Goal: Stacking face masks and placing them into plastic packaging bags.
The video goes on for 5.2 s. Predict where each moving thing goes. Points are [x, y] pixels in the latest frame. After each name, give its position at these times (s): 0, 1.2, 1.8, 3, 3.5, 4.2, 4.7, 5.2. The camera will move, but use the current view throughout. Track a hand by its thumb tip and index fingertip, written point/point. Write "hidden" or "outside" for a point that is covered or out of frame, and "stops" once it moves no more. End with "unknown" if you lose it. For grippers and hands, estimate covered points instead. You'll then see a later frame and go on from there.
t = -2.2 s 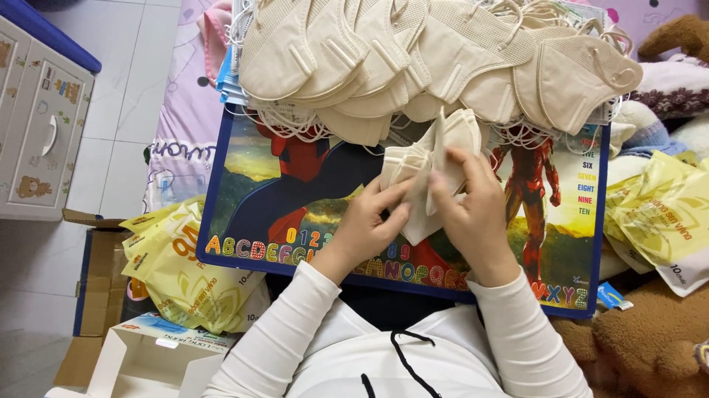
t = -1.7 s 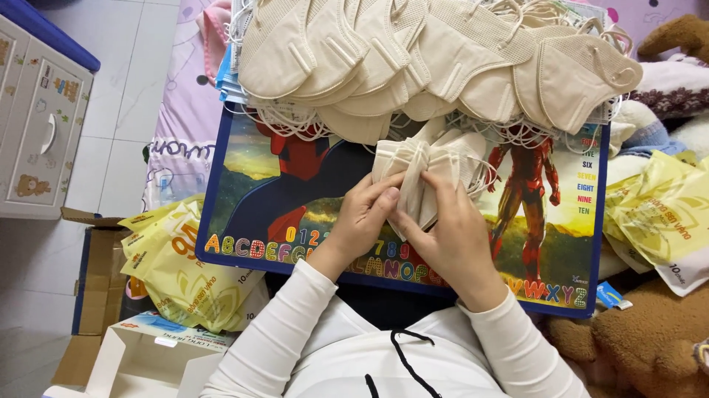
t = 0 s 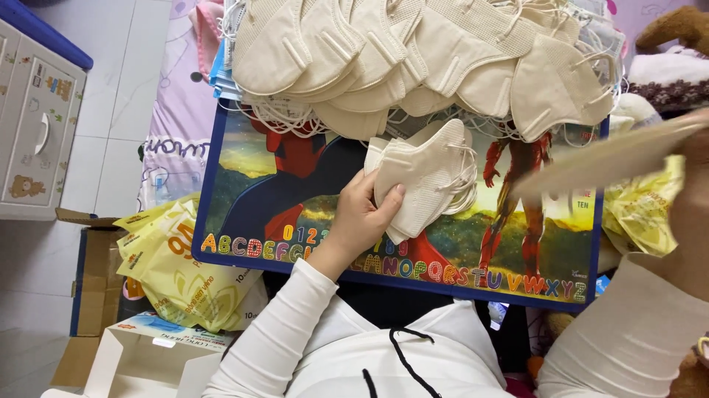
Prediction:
right hand: [680, 140]/[673, 125] [411, 199]/[425, 157] [424, 194]/[424, 178] [444, 189]/[445, 152] [400, 222]/[423, 160] [450, 192]/[446, 154] [422, 201]/[439, 160] [407, 206]/[427, 172]

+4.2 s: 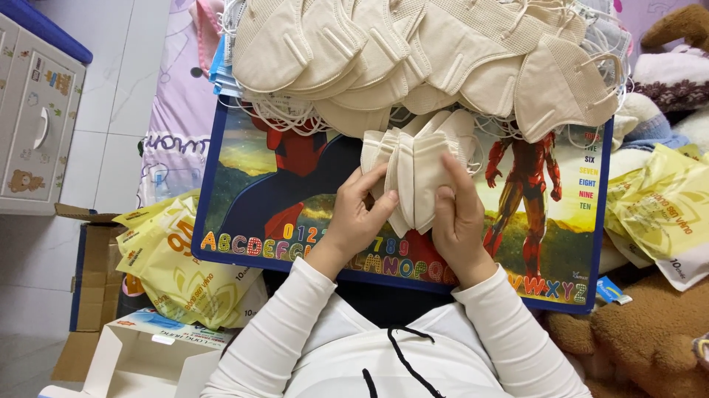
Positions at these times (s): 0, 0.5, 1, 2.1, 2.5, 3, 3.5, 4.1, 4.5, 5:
left hand: [396, 194]/[397, 166] [405, 190]/[400, 164] [391, 191]/[400, 169] [393, 187]/[406, 165] [378, 181]/[384, 136] [407, 193]/[382, 134] [379, 182]/[391, 145] [393, 193]/[393, 155] [388, 194]/[405, 170] [404, 201]/[365, 131]
right hand: [447, 191]/[443, 153] [419, 200]/[436, 159] [405, 205]/[424, 171] [404, 210]/[426, 162] [437, 200]/[430, 159] [399, 208]/[426, 161] [437, 198]/[431, 163] [439, 199]/[439, 162] [400, 212]/[415, 173] [393, 229]/[410, 163]

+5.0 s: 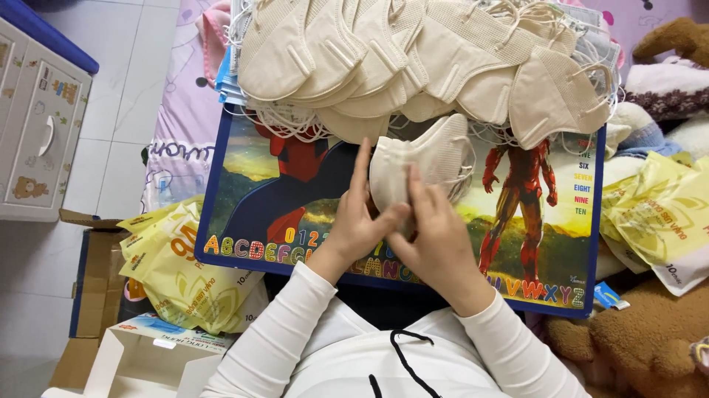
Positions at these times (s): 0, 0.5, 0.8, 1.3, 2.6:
stack of beige folded face masks: [419, 168] [454, 173] [440, 177] [426, 171] [408, 184]
left hand: [404, 204]/[366, 135] [404, 192]/[407, 159] [413, 198]/[400, 156] [408, 200]/[399, 167] [414, 216]/[406, 161]
right hand: [393, 232]/[409, 166] [465, 195]/[514, 139] [451, 209]/[476, 166] [420, 211]/[471, 134] [406, 214]/[419, 145]

